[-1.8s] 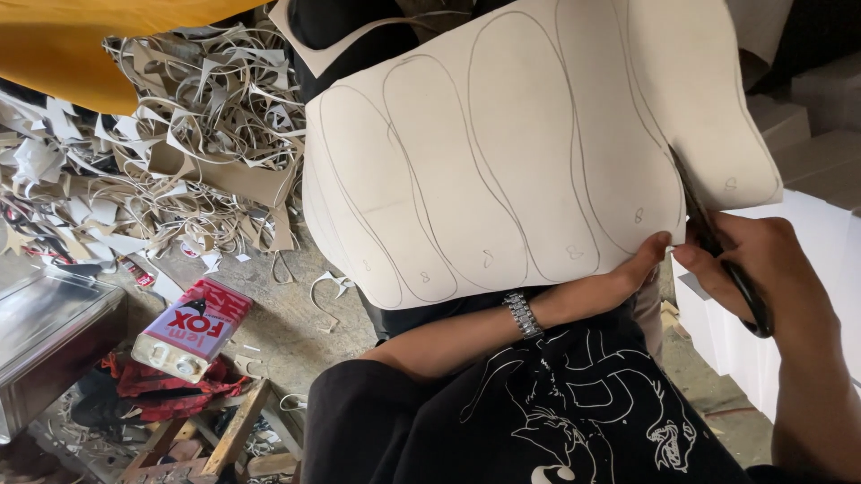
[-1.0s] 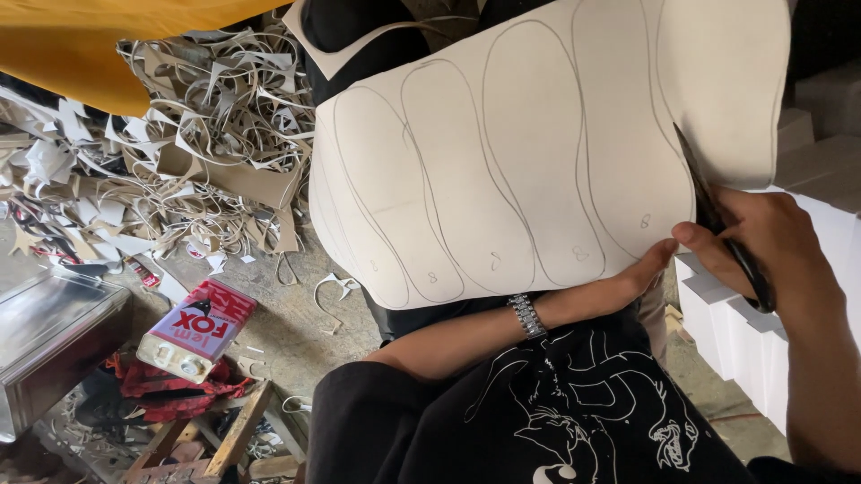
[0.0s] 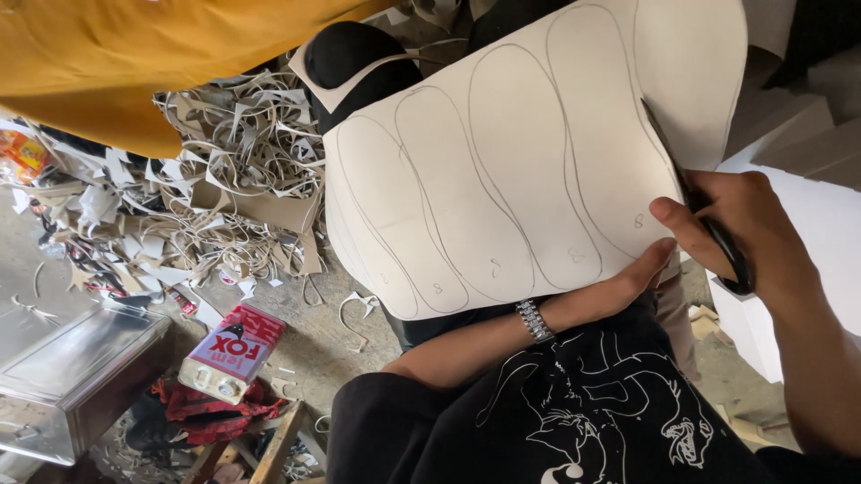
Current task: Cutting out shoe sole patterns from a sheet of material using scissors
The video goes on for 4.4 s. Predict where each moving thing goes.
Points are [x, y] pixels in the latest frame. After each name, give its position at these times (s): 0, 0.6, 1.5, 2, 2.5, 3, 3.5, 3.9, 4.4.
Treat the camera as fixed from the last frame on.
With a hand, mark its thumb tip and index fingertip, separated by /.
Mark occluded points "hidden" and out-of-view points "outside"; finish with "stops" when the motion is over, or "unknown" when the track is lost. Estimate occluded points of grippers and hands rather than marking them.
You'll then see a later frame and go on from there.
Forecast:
black-handled scissors: [691, 199] [675, 198] [642, 186] [640, 187] [633, 178] [632, 159] [633, 136] [639, 112] [632, 86]
white sole-shaped piece: [690, 74] [681, 67] [684, 47] [669, 39] [664, 28] [667, 13] outside outside outside
left hand: [659, 233]/[680, 248] [675, 380]/[653, 369] [626, 43]/[610, 42] [604, 37]/[596, 33] [601, 47]/[594, 29] [606, 48]/[606, 22] [608, 48]/[619, 9] [617, 48]/[622, 23] [612, 47]/outside
right hand: [656, 203]/[681, 218] [637, 198]/[665, 223] [600, 198]/[623, 190] [599, 192]/[619, 197] [593, 176]/[608, 191] [594, 160]/[621, 180] [585, 144]/[628, 155] [587, 126]/[644, 139] [583, 95]/[640, 113]

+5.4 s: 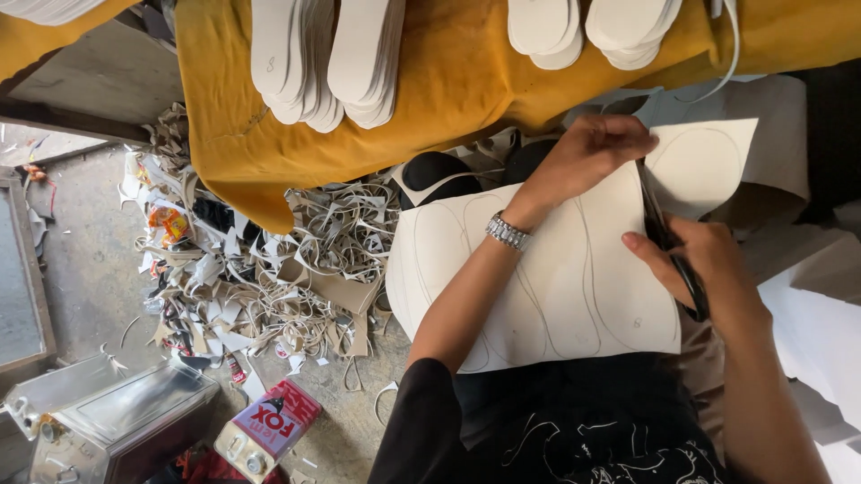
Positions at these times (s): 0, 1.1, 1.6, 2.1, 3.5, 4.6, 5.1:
black-handled scissors: [662, 235] [631, 327] [617, 366] [611, 363] [620, 350] [628, 345] [630, 347]
large white sheet with traced soles: [545, 272] [450, 298] stops
white sole-shaped piece: [700, 161] [553, 333] [514, 324] [512, 321] [538, 335] [523, 365] [518, 377]
left hand: [649, 139]/[645, 156] [545, 332]/[534, 292] [530, 321]/[524, 318] [525, 316]/[521, 314] [554, 341]/[550, 328] [533, 357]/[512, 373] [532, 368]/[528, 367]
right hand: [626, 243]/[670, 264] [581, 333]/[624, 354] [579, 392]/[611, 362] [565, 379]/[606, 367] [569, 379]/[621, 346] [574, 383]/[627, 347] [578, 386]/[635, 350]

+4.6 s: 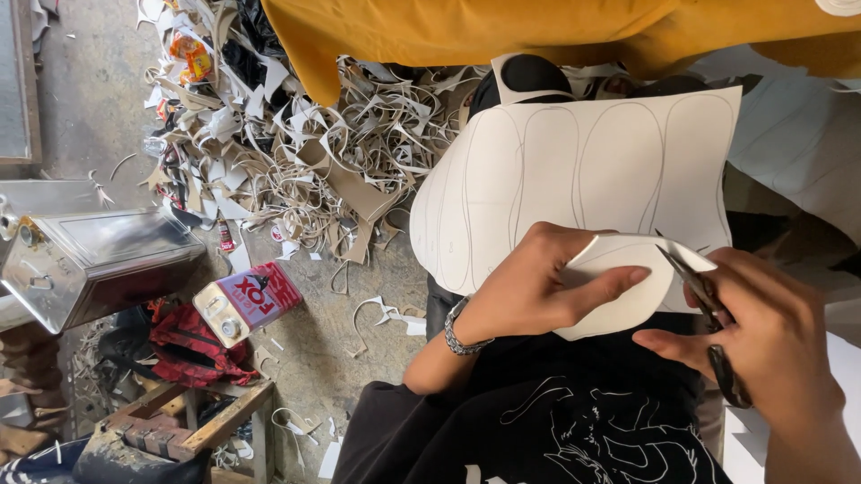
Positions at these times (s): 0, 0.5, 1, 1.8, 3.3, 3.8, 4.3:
black-handled scissors: [710, 307] [714, 308] [719, 306] [728, 301] [727, 321] stops
white sole-shaped piece: [622, 285] [610, 296] [598, 304] [572, 261] [522, 266] [521, 272] [517, 256]
left hand: [642, 278]/[600, 291] [639, 289]/[621, 291] [643, 292]/[588, 293] [540, 290]/[548, 269] [610, 283]/[626, 273] [597, 285]/[635, 281] [586, 270]/[632, 280]
right hand: [633, 328]/[704, 310] [637, 332]/[714, 314] [639, 326]/[737, 316] [658, 301]/[710, 307] [650, 329]/[720, 322] [655, 329]/[736, 329] [655, 336]/[714, 303]

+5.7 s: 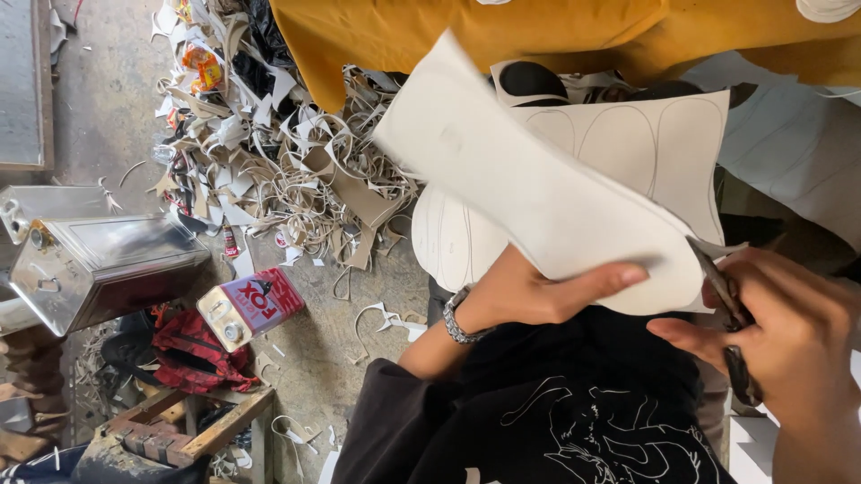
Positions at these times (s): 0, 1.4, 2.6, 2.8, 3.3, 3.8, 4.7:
black-handled scissors: [728, 302] [706, 299] [702, 287] [699, 288] [699, 303] [696, 296] [693, 286]
white sole-shaped piece: [538, 195] [570, 203] [593, 212] [592, 212] [615, 204] [607, 209] [616, 215]
left hand: [641, 276]/[650, 248] [626, 246]/[560, 299] [644, 268]/[576, 302] [641, 270]/[574, 303] [629, 221]/[566, 272] [621, 223]/[568, 279] [634, 232]/[575, 278]
right hand: [647, 320]/[725, 308] [632, 343]/[704, 291] [625, 328]/[703, 294] [624, 320]/[698, 295] [633, 340]/[695, 295] [618, 325]/[705, 309] [618, 313]/[691, 295]

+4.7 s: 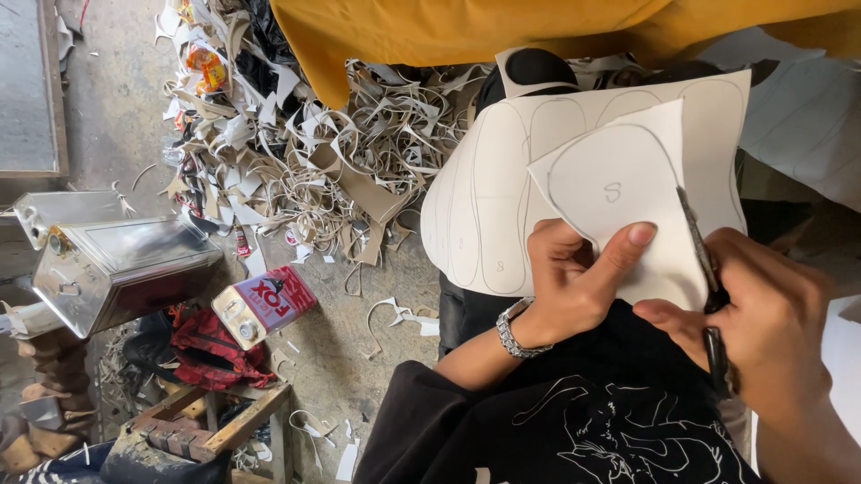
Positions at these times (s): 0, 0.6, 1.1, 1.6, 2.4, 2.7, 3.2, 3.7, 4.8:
black-handled scissors: [709, 280] [698, 282] [704, 279] [710, 279] [704, 285] [721, 289] [730, 299] [735, 292] [733, 291]
white sole-shaped piece: [626, 208] [627, 205] [629, 212] [640, 221] [642, 241] [634, 253] [639, 267] [617, 284] [571, 250]
left hand: [645, 226]/[584, 275] [638, 197]/[587, 249] [643, 209]/[599, 259] [655, 223]/[611, 263] [660, 231]/[641, 261] [660, 245]/[642, 268] [658, 260]/[665, 254] [652, 279]/[663, 272] [545, 236]/[597, 229]
right hand: [630, 309]/[707, 288] [629, 324]/[699, 289] [623, 305]/[705, 291] [639, 314]/[708, 284] [632, 325]/[718, 287] [644, 328]/[724, 300] [656, 344]/[741, 317] [658, 352]/[756, 307] [662, 315]/[721, 304]

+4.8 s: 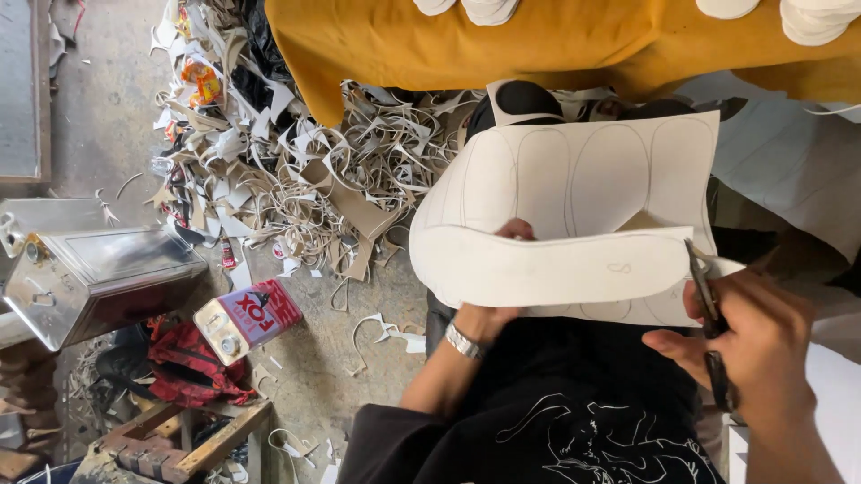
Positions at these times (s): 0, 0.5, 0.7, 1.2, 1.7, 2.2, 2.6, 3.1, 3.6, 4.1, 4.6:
black-handled scissors: [709, 312] [689, 321] [694, 320] [711, 326] [705, 329] [700, 324] [691, 322] [675, 312] [674, 311] [659, 311] [662, 310]
white sole-shaped piece: [558, 269] [531, 281] [526, 282] [514, 256] [523, 219] [526, 199] [541, 196] [535, 201] [544, 212] [540, 202] [547, 204]
left hand: [533, 255]/[583, 249] [650, 300]/[646, 303] [644, 296]/[637, 302] [593, 285]/[636, 301] [619, 303]/[637, 281] [622, 304]/[627, 290] [627, 305]/[631, 290] [600, 266]/[586, 293] [609, 274]/[609, 282] [596, 263]/[566, 301] [602, 266]/[581, 291]
right hand: [644, 333]/[698, 323] [623, 351]/[680, 315] [625, 345]/[696, 331] [634, 350]/[705, 314] [639, 353]/[727, 345] [630, 348]/[713, 330] [626, 342]/[711, 340] [612, 347]/[677, 314] [605, 342]/[677, 312] [599, 360]/[666, 326] [603, 348]/[661, 318]

